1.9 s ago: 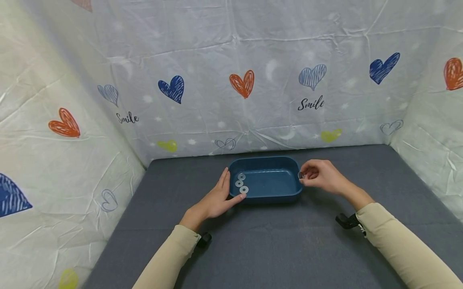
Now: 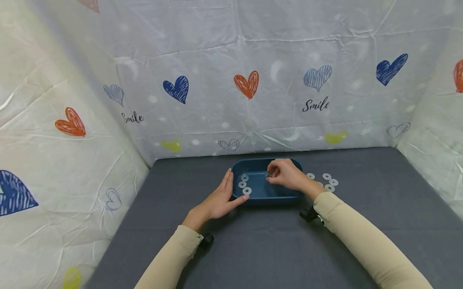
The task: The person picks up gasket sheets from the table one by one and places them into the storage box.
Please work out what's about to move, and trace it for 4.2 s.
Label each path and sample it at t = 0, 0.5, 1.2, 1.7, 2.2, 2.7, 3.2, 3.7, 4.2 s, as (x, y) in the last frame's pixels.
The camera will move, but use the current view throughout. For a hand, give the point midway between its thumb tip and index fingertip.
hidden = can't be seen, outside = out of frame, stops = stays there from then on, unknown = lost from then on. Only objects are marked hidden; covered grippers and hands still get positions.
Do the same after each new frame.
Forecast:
small metal washer: (268, 176) (260, 177) (253, 180) stops
right hand: (252, 175) (244, 176) (237, 180) (237, 179) (244, 180) (254, 183) (268, 184) (292, 184) (310, 184)

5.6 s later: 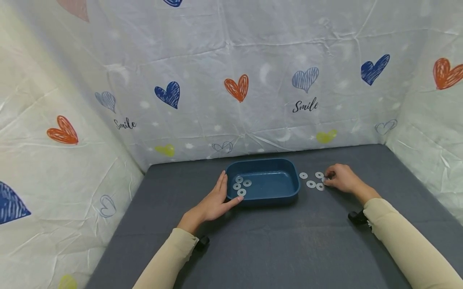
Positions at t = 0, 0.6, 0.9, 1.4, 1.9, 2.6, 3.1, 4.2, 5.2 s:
small metal washer: (326, 181) (328, 180) (330, 178) (324, 177) (314, 176) (292, 178) (275, 177) (256, 179) (254, 179)
right hand: (308, 178) (310, 180) (310, 179) (307, 176) (296, 176) (275, 178) (259, 177) (240, 179) (240, 178)

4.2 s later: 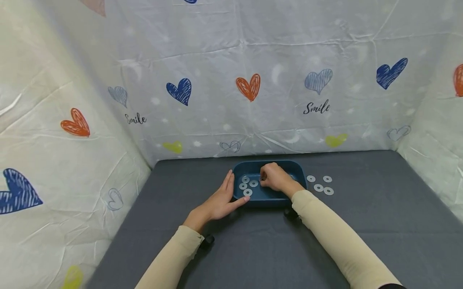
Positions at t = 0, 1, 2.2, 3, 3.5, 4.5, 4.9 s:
right hand: (246, 179) (247, 178) (285, 179) (308, 185) (310, 188) stops

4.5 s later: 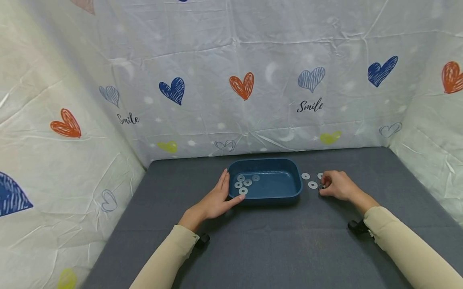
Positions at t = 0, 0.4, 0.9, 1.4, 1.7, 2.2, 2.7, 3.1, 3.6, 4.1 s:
small metal washer: (322, 187) (323, 188) (318, 186) (310, 184) (303, 183) (289, 180) (271, 181) (264, 181) (258, 184) (256, 184)
right hand: (304, 186) (305, 187) (300, 184) (291, 182) (285, 181) (273, 180) (255, 181) (249, 180) (242, 184) (240, 182)

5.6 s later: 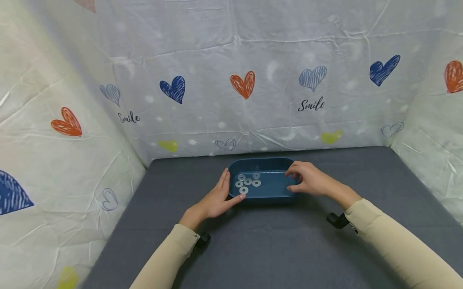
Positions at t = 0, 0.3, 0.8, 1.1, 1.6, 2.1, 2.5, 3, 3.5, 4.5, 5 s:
small metal washer: (313, 184) (313, 184) (313, 184) (313, 184) (313, 184) (313, 184) (312, 183) (314, 183) (315, 181) (298, 177) (279, 179)
right hand: (271, 182) (284, 182) (297, 185) (298, 185) (297, 183) (296, 182) (294, 182) (296, 183) (297, 181) (282, 176) (263, 178)

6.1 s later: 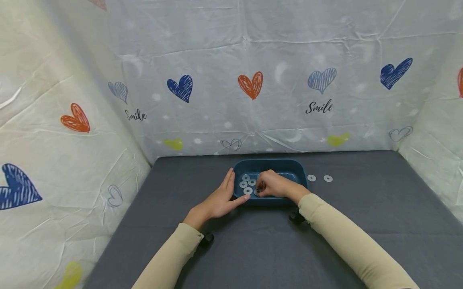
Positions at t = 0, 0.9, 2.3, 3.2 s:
right hand: (242, 191) (258, 185) (302, 180) (311, 177)

